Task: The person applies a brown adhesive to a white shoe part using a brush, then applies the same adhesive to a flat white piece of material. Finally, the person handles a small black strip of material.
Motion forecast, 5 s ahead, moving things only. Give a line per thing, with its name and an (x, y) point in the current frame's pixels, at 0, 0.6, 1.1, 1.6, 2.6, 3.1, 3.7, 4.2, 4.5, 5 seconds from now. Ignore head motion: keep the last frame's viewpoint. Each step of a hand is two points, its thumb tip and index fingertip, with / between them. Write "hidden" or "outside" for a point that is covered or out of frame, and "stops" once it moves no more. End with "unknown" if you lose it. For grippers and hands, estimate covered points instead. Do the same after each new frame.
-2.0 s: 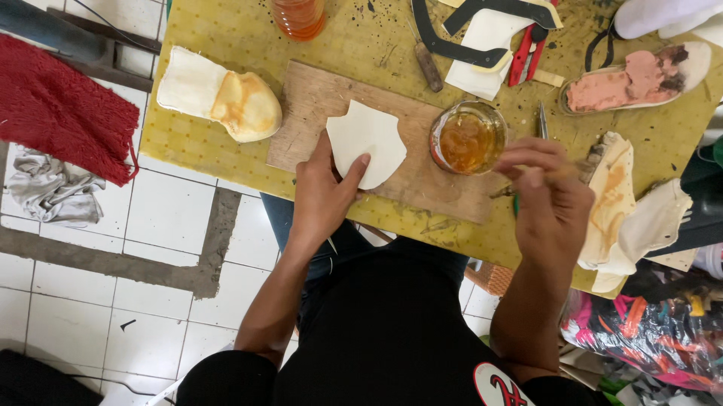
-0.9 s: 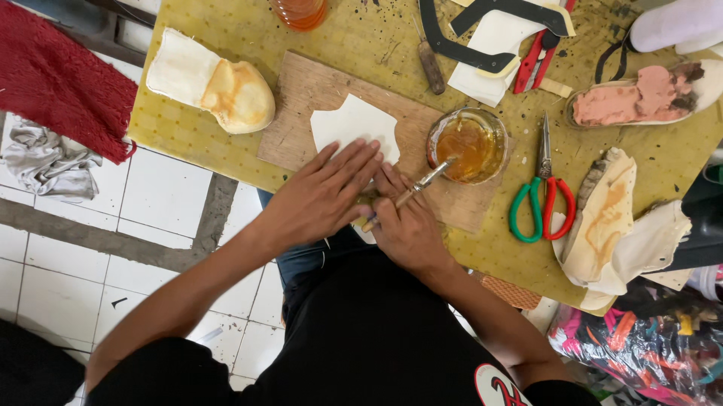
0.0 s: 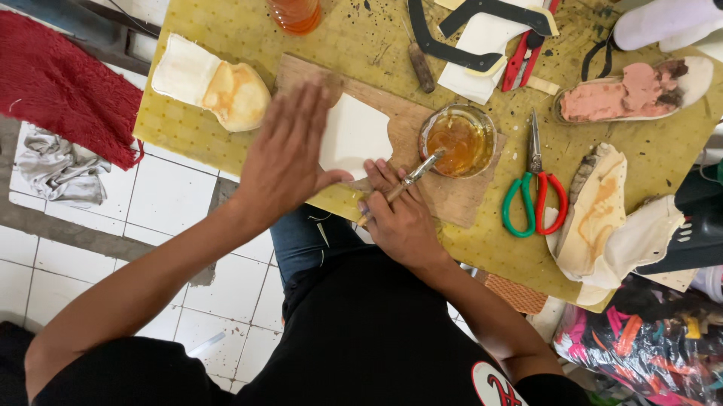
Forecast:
flat white shoe material piece: (352, 136) (360, 146) (371, 150) (370, 149) (352, 149) (352, 149) (352, 149) (354, 153) (357, 156) (366, 157)
wooden-handled glue brush: (402, 186) (507, 205) (525, 173) (491, 170) (410, 158) (395, 156) (402, 167) (394, 149) (439, 174) (527, 152)
left hand: (356, 178)/(328, 92) (397, 201)/(369, 140) (398, 196)/(388, 148) (381, 187)/(388, 153) (322, 170)/(328, 153) (321, 169)/(332, 150) (331, 161)/(330, 146) (330, 161)/(328, 144) (326, 161)/(329, 143) (324, 141)/(352, 127)
right hand: (356, 199)/(372, 203) (561, 215)/(515, 176) (526, 151)/(520, 164) (474, 167)/(474, 159) (405, 147)/(407, 144) (386, 149)/(385, 146) (387, 161)/(385, 156) (382, 150)/(382, 144) (419, 168)/(418, 164) (517, 145)/(513, 141)

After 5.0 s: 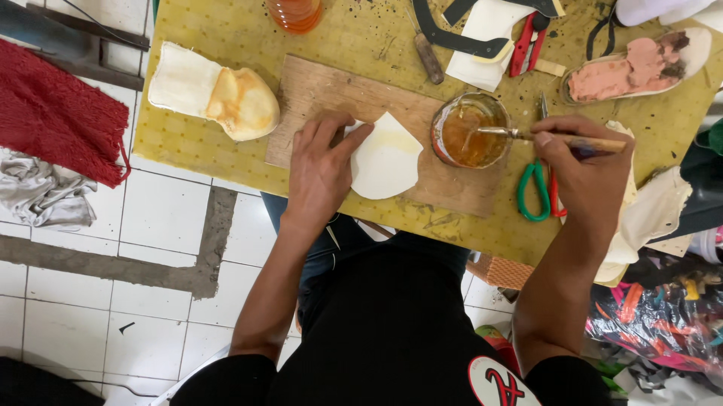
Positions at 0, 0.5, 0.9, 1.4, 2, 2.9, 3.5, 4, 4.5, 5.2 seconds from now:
wooden-handled glue brush: (550, 138) (543, 160) (465, 122) (458, 119) (467, 116) (474, 143) (479, 149) (473, 153) (470, 150) (465, 151)
left hand: (338, 142)/(368, 126) (354, 140)/(357, 131) (360, 145)/(363, 131) stops
right hand: (540, 131)/(535, 127) (546, 140)/(533, 159) (448, 119)/(448, 115) (441, 115)/(443, 114) (449, 113)/(451, 111) (455, 136)/(455, 136) (457, 145)/(456, 146) (453, 159)/(450, 157) (451, 149)/(449, 148) (448, 147)/(445, 147)

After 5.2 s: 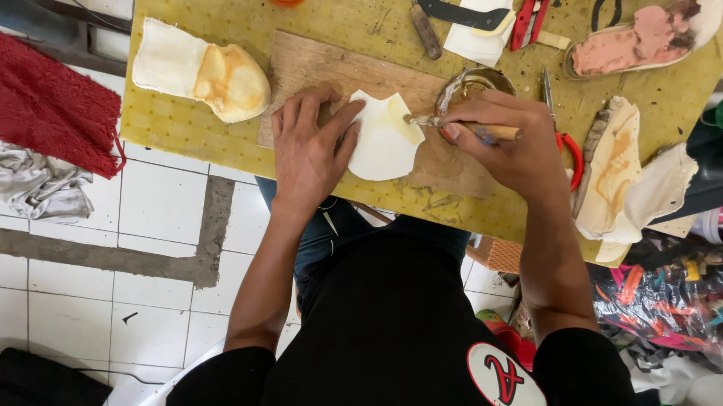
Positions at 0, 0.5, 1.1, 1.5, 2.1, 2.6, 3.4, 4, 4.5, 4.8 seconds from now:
wooden-handled glue brush: (463, 126) (474, 156) (520, 157) (557, 120) (528, 157) (476, 172) (457, 196) (461, 186) (453, 207) (453, 209)
right hand: (445, 123)/(442, 122) (458, 148)/(457, 152) (514, 145)/(504, 147) (551, 109)/(539, 111) (540, 140)/(529, 151) (466, 166)/(462, 168) (449, 186)/(447, 190) (456, 180)/(452, 181) (449, 199)/(445, 203) (450, 203)/(445, 207)

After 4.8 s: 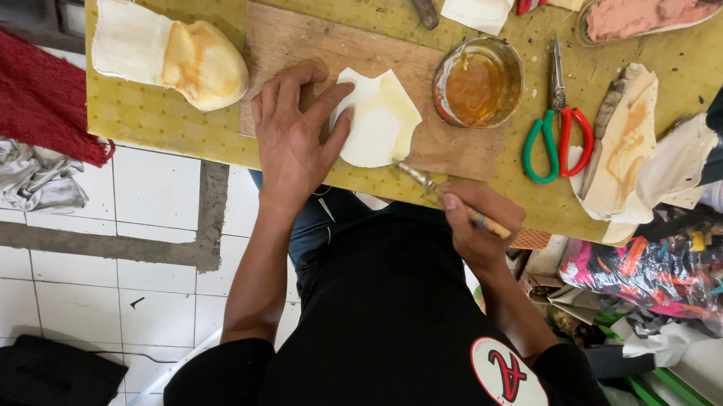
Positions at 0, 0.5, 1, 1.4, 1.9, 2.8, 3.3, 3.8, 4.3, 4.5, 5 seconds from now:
wooden-handled glue brush: (453, 198) (546, 144) (538, 133) (532, 154) (407, 129) (401, 117) (421, 105) (410, 101) (430, 103) (408, 120) (539, 114)
left hand: (347, 106)/(348, 87) (342, 104)/(350, 89) (339, 103)/(349, 89) (328, 104)/(330, 90) (330, 103)/(332, 95) (326, 101)/(330, 93) (326, 102)/(329, 94) (328, 102)/(330, 93) (328, 101)/(330, 92) (326, 99)/(331, 93) (322, 95)/(331, 85)
right hand: (449, 192)/(444, 195) (553, 135)/(545, 134) (540, 114)/(523, 129) (548, 135)/(550, 146) (395, 118)/(395, 118) (388, 113)/(388, 110) (404, 96)/(402, 95) (393, 101)/(389, 96) (409, 95)/(409, 93) (393, 113)/(389, 114) (531, 107)/(524, 106)

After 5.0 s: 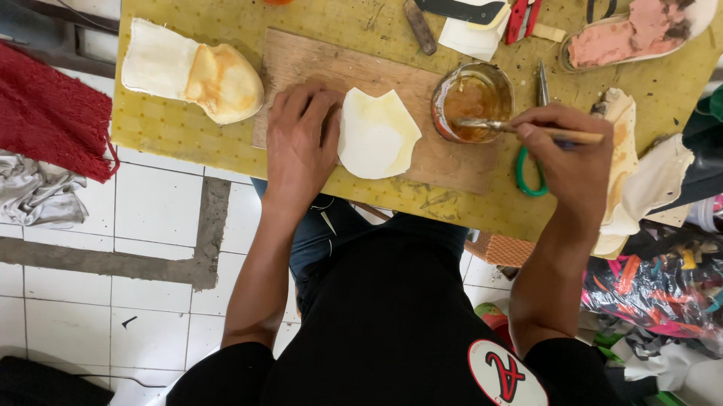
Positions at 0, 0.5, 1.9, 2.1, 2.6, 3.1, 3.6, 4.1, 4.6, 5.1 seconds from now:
wooden-handled glue brush: (528, 130) (569, 104) (407, 110) (402, 130) (407, 116) (394, 132) (426, 155) (552, 106) (593, 91) (429, 120)
left hand: (330, 110)/(340, 101) (340, 90)/(332, 81) (331, 91)/(325, 89) (326, 91)/(326, 90) (330, 95)/(323, 91) (324, 92)/(323, 92) (335, 96)/(329, 88) (331, 99)/(342, 88) (326, 108)/(337, 84) (329, 122)/(335, 88)
right hand: (519, 124)/(513, 122) (558, 97)/(550, 94) (394, 107)/(392, 105) (388, 130)/(388, 126) (393, 116)/(391, 111) (381, 132)/(375, 130) (409, 160)/(405, 156) (535, 104)/(532, 106) (602, 63)/(605, 88) (414, 115)/(413, 117)

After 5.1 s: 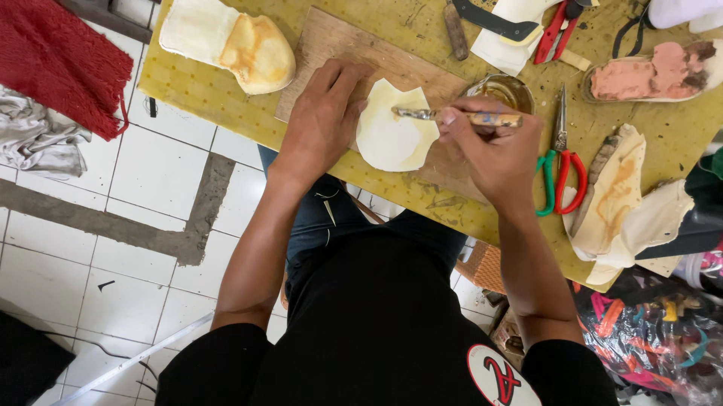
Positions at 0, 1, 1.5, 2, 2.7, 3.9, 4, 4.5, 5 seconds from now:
flat white shoe material piece: (395, 126) (395, 126) (395, 126) (395, 126) (406, 129) (404, 103) stops
wooden-handled glue brush: (458, 116) (444, 126) (438, 142) (510, 122) (572, 135) (565, 147) (567, 142) (580, 163) (571, 153)
open tin can of brown adhesive: (495, 112) (495, 112) (495, 112) (495, 112) (495, 112) (495, 112) (495, 112) (503, 124) (505, 133)
left hand: (357, 106)/(370, 73) (356, 107)/(368, 72) (355, 107)/(368, 73) (363, 92)/(375, 74) (383, 94)/(381, 88) (388, 79)/(400, 41) (426, 99)/(431, 50) (461, 148)/(536, 94) (479, 167)/(536, 90)
right hand: (445, 108)/(442, 111) (435, 126)/(434, 122) (428, 141)/(425, 136) (502, 117)/(497, 109) (561, 130)/(552, 126) (564, 131)/(554, 139) (561, 126)/(553, 136) (602, 149)/(576, 157) (558, 143)/(549, 148)

